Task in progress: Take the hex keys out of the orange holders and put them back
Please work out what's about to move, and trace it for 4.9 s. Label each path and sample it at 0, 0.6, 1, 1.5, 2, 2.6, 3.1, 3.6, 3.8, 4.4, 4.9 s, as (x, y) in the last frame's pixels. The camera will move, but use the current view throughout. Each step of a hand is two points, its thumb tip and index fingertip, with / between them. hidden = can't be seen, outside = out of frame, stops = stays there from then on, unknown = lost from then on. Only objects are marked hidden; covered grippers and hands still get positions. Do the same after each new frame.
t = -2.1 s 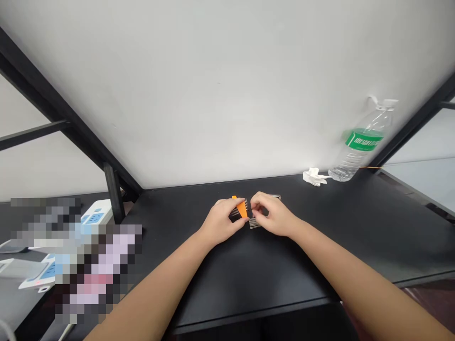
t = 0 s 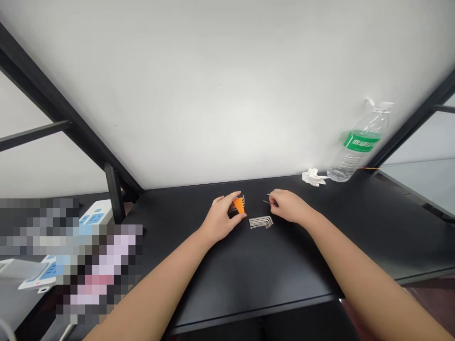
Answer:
orange hex key holder: (239, 205) (240, 205) (242, 206) (247, 213) (243, 207) stops
small silver hex key: (268, 202) (252, 208) (252, 209) (251, 213) hidden hidden hidden hidden hidden hidden hidden
small silver hex key: (269, 194) (269, 194) (269, 194) (269, 194) (269, 194) (274, 198) (269, 196) (251, 205) (251, 206) (254, 201) (254, 206)
left hand: (243, 214)/(241, 193) (245, 214)/(244, 197) (246, 215)/(245, 198) (249, 220)/(251, 204) (247, 216)/(246, 199) (243, 215)/(242, 196) (242, 212)/(239, 193) (244, 212)/(240, 192) (244, 211)/(241, 194) (245, 211)/(241, 192) (245, 213)/(244, 195)
right hand: (275, 206)/(274, 208) (258, 207)/(256, 213) (259, 209)/(256, 216) (256, 213)/(253, 215) (257, 207)/(252, 211) (281, 201)/(279, 205) (275, 200)/(274, 204) (260, 209)/(256, 213) (257, 209)/(253, 214) (260, 206)/(255, 212) (259, 210)/(254, 215)

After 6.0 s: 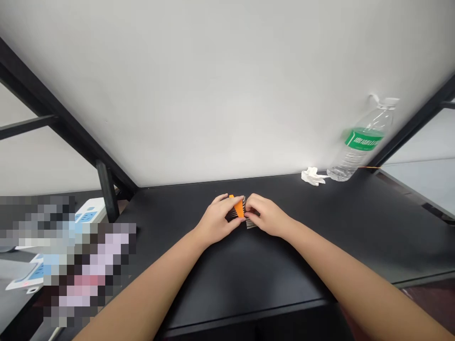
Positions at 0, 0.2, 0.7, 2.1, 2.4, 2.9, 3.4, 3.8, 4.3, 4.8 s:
orange hex key holder: (240, 208) (237, 208) (237, 206) (240, 210) (240, 208) (254, 203) (278, 188) stops
orange hex key holder: (231, 196) (231, 196) (231, 196) (231, 196) (231, 196) (231, 196) (230, 203) (232, 202) (234, 206) (235, 206)
tiny silver hex key: hidden hidden (256, 203) (246, 215) hidden hidden hidden hidden hidden hidden
left hand: (244, 219)/(245, 198) (241, 217)/(242, 198) (242, 215)/(241, 196) (244, 218)/(246, 200) (244, 217)/(243, 196) (240, 211)/(240, 194) (231, 209)/(233, 205) (231, 206)/(230, 204) (228, 210)/(236, 206) (234, 209)/(234, 208)
right hand: (249, 214)/(250, 216) (262, 204)/(261, 203) (266, 209)/(264, 210) (252, 216)/(247, 219) (251, 214)/(247, 213) (258, 204)/(249, 203) (279, 198)/(276, 185) (284, 193)/(279, 183) (266, 219)/(265, 219) (270, 220)/(265, 219)

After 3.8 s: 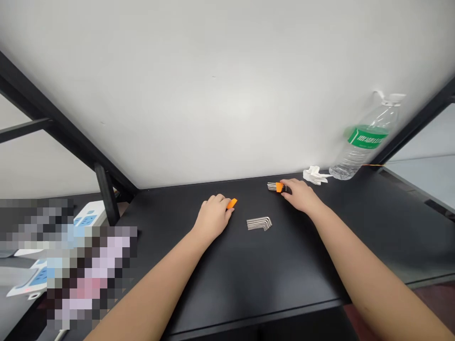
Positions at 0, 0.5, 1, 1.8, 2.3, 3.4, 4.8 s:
orange hex key holder: (232, 204) (234, 208) (236, 209) (229, 203) (230, 205) (232, 209) (233, 214)
large silver hex key: (258, 219) (258, 218) (261, 219) (247, 206) (249, 207) (242, 213) hidden
long silver hex key: hidden hidden hidden (262, 219) (262, 219) (260, 217) (245, 215)
left hand: (231, 207)/(230, 205) (228, 211)/(236, 207) (234, 210)/(234, 209) (240, 206)/(236, 204) (240, 208)/(236, 207) (244, 212)/(240, 209) (245, 216)/(244, 216)
right hand: (284, 192)/(280, 182) (267, 219)/(266, 219) (272, 220)/(266, 220) (258, 205)/(255, 209) (259, 204)/(256, 208) (270, 220)/(270, 221) (248, 213)/(250, 219)

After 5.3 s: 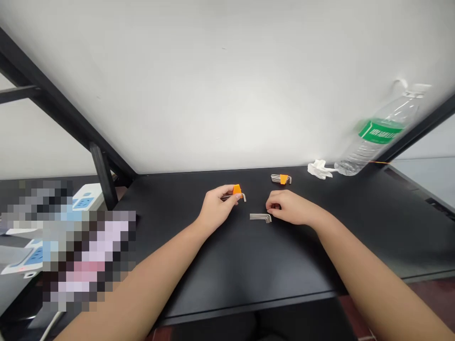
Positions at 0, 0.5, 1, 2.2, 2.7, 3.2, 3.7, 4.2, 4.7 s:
orange hex key holder: (237, 190) (237, 191) (240, 191) (242, 194) (226, 184) (234, 188) (238, 191) (240, 191) (245, 198)
medium silver hex key: (260, 214) (262, 210) (256, 192) (242, 196) hidden hidden hidden hidden hidden
medium silver hex key: hidden (259, 216) (259, 216) (259, 216) (259, 216) (259, 216) (259, 216) (262, 193) (255, 200)
left hand: (241, 194)/(242, 193) (244, 194)/(241, 194) (246, 197)/(240, 195) (246, 198)/(242, 196) (229, 184)/(221, 190) (238, 190)/(233, 189) (242, 192)/(239, 191) (245, 197)/(241, 192) (248, 202)/(246, 203)
right hand: (271, 209)/(271, 214) (274, 212)/(273, 214) (266, 195)/(261, 197) (260, 204)/(257, 200) (266, 213)/(267, 220) (270, 216)/(269, 220) (271, 217)/(270, 221) (269, 206)/(268, 204) (263, 203)/(257, 206)

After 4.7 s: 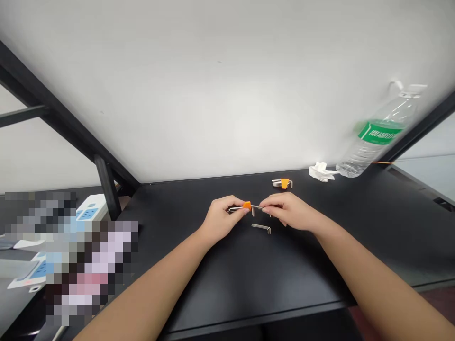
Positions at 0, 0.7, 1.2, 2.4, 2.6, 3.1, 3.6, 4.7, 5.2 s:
orange hex key holder: (247, 205) (252, 209) (234, 192) (240, 196) (243, 200) (244, 200) (248, 204) (256, 213) (243, 199)
slim silver hex key: (261, 225) (261, 225) (261, 225) (263, 203) (258, 206) (257, 207) (260, 205) (258, 212) hidden
left hand: (250, 209)/(249, 210) (255, 212)/(252, 215) (240, 196)/(236, 193) (244, 200)/(239, 199) (248, 202)/(243, 200) (248, 204)/(245, 201) (252, 208)/(249, 206) (253, 215)/(254, 219) (246, 202)/(245, 201)
right hand: (265, 209)/(259, 213) (257, 211)/(265, 214) (273, 225)/(274, 232) (270, 211)/(271, 210) (263, 214)/(251, 197) (263, 216)/(251, 203) (265, 206)/(258, 206) (253, 216)/(247, 209) (274, 221)/(274, 225)

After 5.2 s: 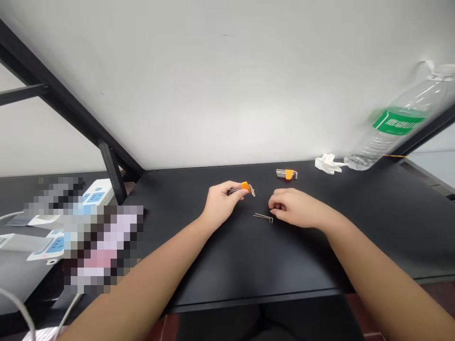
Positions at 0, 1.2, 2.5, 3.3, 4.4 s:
orange hex key holder: (245, 188) (249, 190) (250, 189) (257, 195) (248, 190)
thin silver hex key: (264, 215) (268, 188) (264, 187) (261, 194) hidden
tiny silver hex key: (262, 217) (262, 217) (262, 217) (262, 217) (268, 202)
left hand: (248, 191)/(247, 190) (249, 192)/(245, 194) (252, 192)/(247, 190) (257, 198)/(255, 198) (249, 191)/(245, 191)
right hand: (275, 211)/(275, 214) (276, 200)/(275, 198) (268, 189)/(268, 192) (261, 195)/(257, 195) (272, 202)/(277, 201)

